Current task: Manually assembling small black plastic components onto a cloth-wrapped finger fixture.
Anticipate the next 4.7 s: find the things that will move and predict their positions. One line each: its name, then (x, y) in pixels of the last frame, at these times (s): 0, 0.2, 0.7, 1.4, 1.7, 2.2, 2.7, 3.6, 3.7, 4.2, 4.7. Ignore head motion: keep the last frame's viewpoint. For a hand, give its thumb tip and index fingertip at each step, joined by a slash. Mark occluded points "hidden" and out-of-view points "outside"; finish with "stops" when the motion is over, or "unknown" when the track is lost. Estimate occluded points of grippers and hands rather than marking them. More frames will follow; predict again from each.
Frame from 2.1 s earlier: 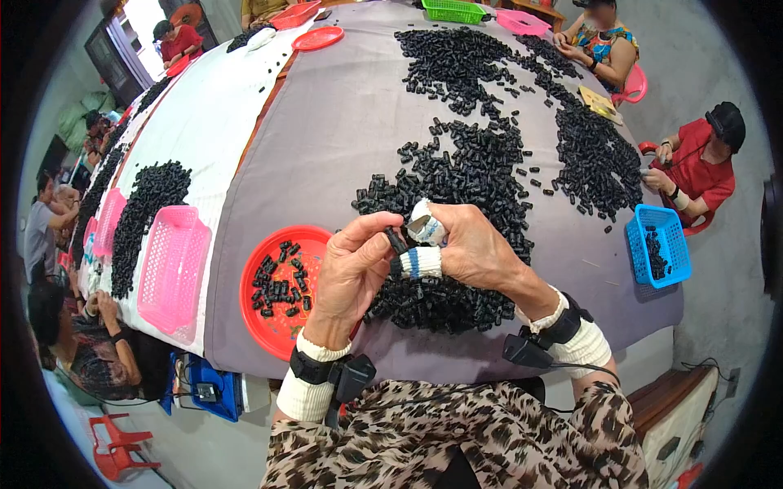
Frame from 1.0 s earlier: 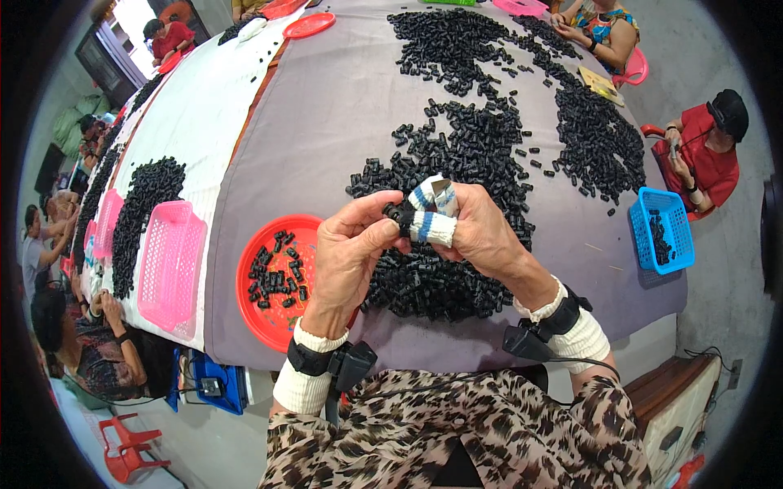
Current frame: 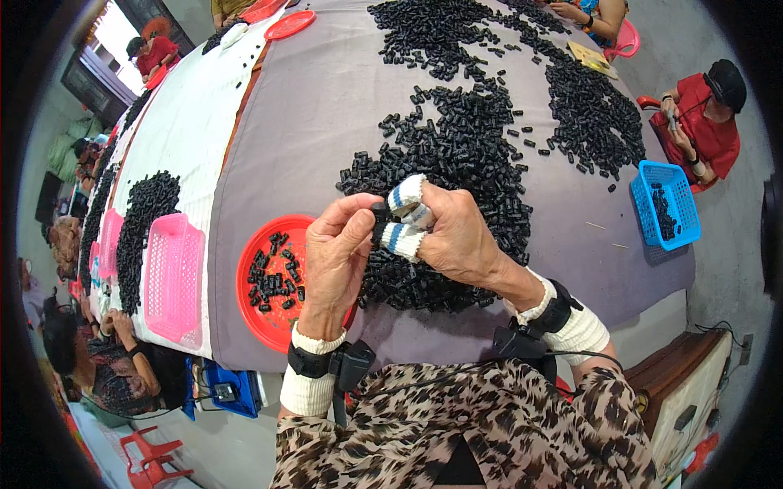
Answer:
small cloth-wrapped trimming knife: (418, 216) (414, 218) (414, 218) (414, 222) (427, 213) (437, 213) (442, 210) (399, 203) (398, 204) (397, 207) (395, 216)
small black plastic piece: (379, 218) (376, 215) (382, 216) (390, 216) (391, 216) (402, 217) (404, 212) (393, 220) (393, 221) (393, 225) (389, 220)
left hand: (360, 210)/(369, 192) (361, 209)/(371, 189) (371, 215)/(374, 195) (389, 215)/(387, 195) (375, 216)/(384, 193) (386, 212)/(391, 190) (392, 208)/(394, 181) (374, 214)/(384, 192) stops
right hand: (386, 233)/(400, 206) (382, 234)/(390, 195) (384, 236)/(386, 198) (393, 237)/(389, 196) (391, 234)/(394, 191) (400, 237)/(401, 191) (402, 235)/(408, 192) (392, 244)/(416, 215) (392, 246)/(417, 217) (391, 253)/(415, 225) (397, 247)/(416, 222)

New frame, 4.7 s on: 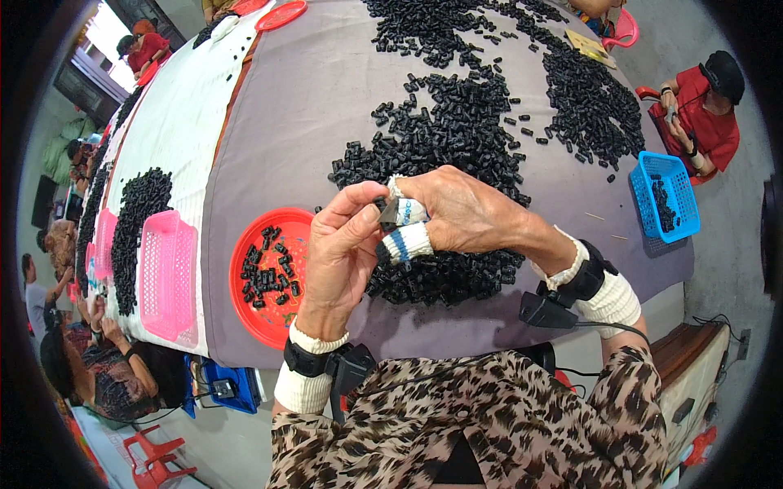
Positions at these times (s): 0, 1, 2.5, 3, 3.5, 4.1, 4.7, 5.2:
small cloth-wrapped trimming knife: (389, 209) (408, 167) (364, 245) (445, 152) (472, 177) (454, 185) (401, 192) (415, 179)
small black plastic piece: (383, 214) (296, 243) hidden hidden hidden hidden hidden hidden
small black plastic piece: hidden hidden hidden hidden hidden (419, 207) (364, 214) (371, 212)
left hand: (368, 209)/(379, 189) (280, 236)/(291, 224) (349, 236)/(360, 228) (338, 242)/(337, 231) (416, 206)/(410, 193) (409, 212)/(411, 197) (349, 218)/(347, 188) (366, 231)/(359, 196)
right hand: (392, 241)/(412, 215) (413, 184)/(426, 184) (384, 260)/(386, 250) (464, 176)/(459, 183) (477, 196)/(479, 198) (461, 203)/(457, 206) (387, 229)/(393, 210) (385, 217)/(388, 195)

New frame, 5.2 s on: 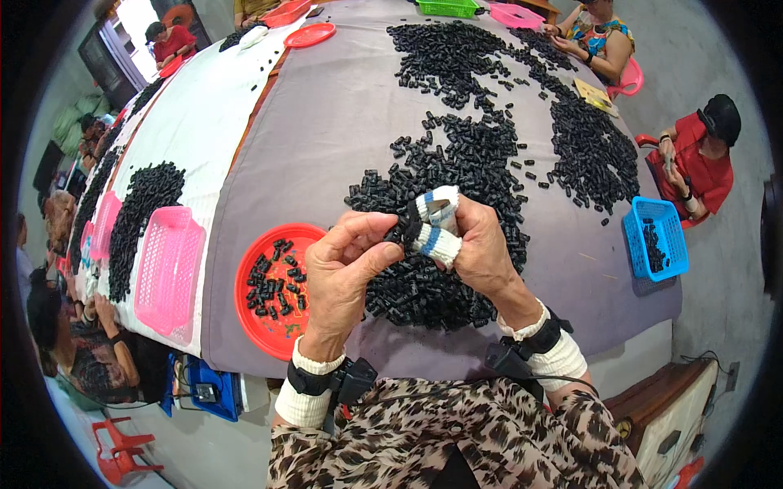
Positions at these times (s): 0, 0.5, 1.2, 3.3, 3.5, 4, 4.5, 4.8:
small cloth-wrapped trimming knife: (439, 208) (436, 203) (448, 216) (435, 226) (430, 225) (415, 234) (421, 231) (435, 225)
small black plastic piece: (398, 232) (405, 230) (417, 240) (392, 239) (393, 241) (404, 251) (409, 249) (408, 240)
left hand: (392, 248)/(388, 217) (409, 252)/(399, 208) (430, 261)/(420, 220) (375, 229)/(393, 222) (372, 227)/(390, 217) (386, 236)/(401, 224) (393, 238)/(403, 224) (389, 231)/(400, 219)
right hand: (411, 238)/(414, 219) (415, 231)/(407, 227) (429, 239)/(431, 249) (418, 252)/(425, 240) (409, 264)/(421, 244) (407, 278)/(427, 253) (407, 274)/(418, 251) (411, 259)/(423, 246)

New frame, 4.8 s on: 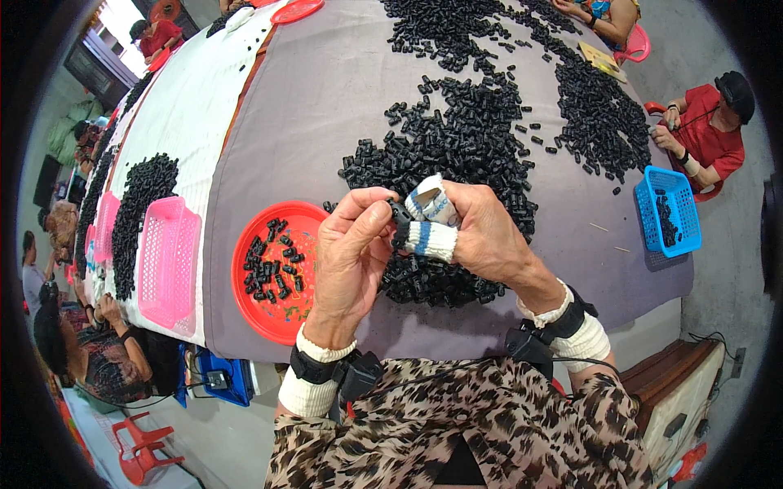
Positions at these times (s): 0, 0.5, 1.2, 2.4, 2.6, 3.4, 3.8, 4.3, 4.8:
small cloth-wrapped trimming knife: (428, 197) (441, 184) (421, 198) (404, 208) stops
small black plastic piece: (398, 215) (399, 207) (399, 220) (400, 226) stops
left hand: (376, 206)/(389, 192) (393, 217)/(396, 188) (377, 207)/(392, 189) (382, 209)/(401, 193) (382, 209)/(400, 192) (386, 214)/(402, 198) stops
right hand: (402, 238)/(416, 222) (425, 213)/(416, 234) (403, 233)/(415, 229) (401, 255)/(424, 224) (407, 244)/(423, 222) (424, 241)/(426, 227) (411, 253)/(428, 229) stops

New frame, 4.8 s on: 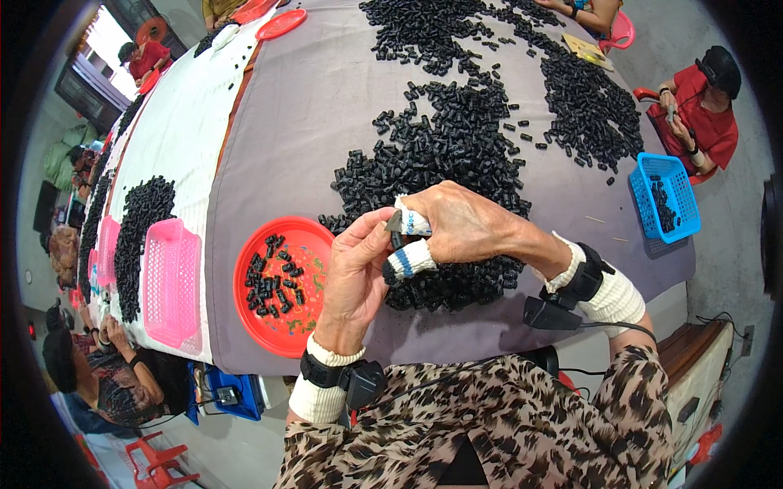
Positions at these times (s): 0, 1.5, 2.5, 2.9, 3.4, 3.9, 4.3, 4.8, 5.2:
small cloth-wrapped trimming knife: (395, 221) (397, 222) (398, 226) (400, 217) (385, 215) (388, 216) (375, 235) (374, 244) (425, 167)
small black plastic piece: (395, 238) (397, 241) (396, 241) (387, 234) (383, 237) (340, 247) (375, 253) (372, 258) hidden
left hand: (381, 224)/(395, 208) (379, 229)/(391, 212) (380, 225)/(392, 211) (374, 226)/(384, 206) (371, 227)/(374, 211) (324, 242)/(335, 223) (357, 242)/(372, 223) (360, 243)/(373, 228) (285, 263)/(282, 251)
right hand: (401, 262)/(420, 234) (405, 264)/(425, 235) (403, 259)/(422, 233) (394, 258)/(411, 229) (385, 252)/(401, 225) (388, 245)/(399, 228) (381, 278)/(393, 245) (382, 274)/(393, 247) (437, 191)/(432, 192)

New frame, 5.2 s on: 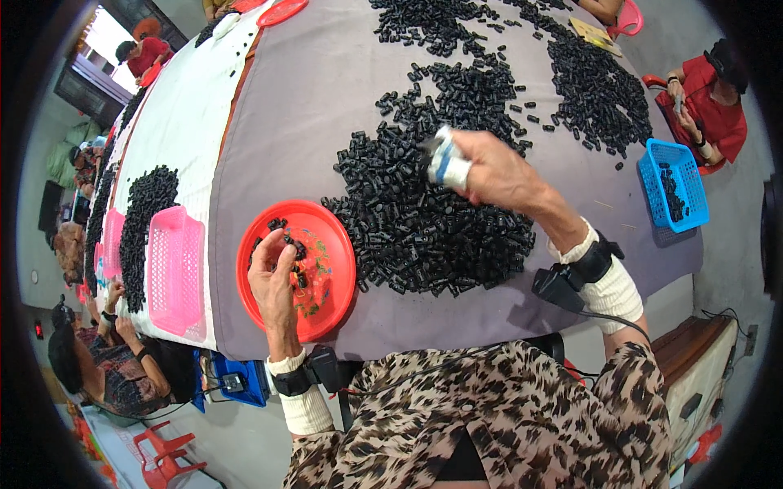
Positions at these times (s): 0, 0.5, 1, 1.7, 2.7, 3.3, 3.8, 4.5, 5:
small cloth-wrapped trimming knife: (429, 144) (474, 166) (451, 181) (419, 182) (445, 200) (430, 177) (419, 188) (409, 194) (422, 194)
small black plastic piece: hidden hidden hidden (397, 206) (414, 214) (387, 209) (387, 210) (386, 211) (396, 207)
left hand: (287, 245)/(284, 232) (431, 201)/(421, 197) (433, 206)/(432, 193) (380, 202)/(388, 186) (399, 213)/(400, 202) (366, 206)/(381, 180) (367, 207)/(382, 183) (368, 209)/(376, 190) (381, 199)/(388, 178)
right hand: (442, 170)/(437, 171) (487, 182)/(490, 183) (456, 199)/(461, 196) (404, 228)/(420, 202) (424, 225)/(430, 205) (413, 222)/(428, 197) (403, 228)/(420, 203) (398, 234)/(414, 202) (404, 221)/(425, 198)

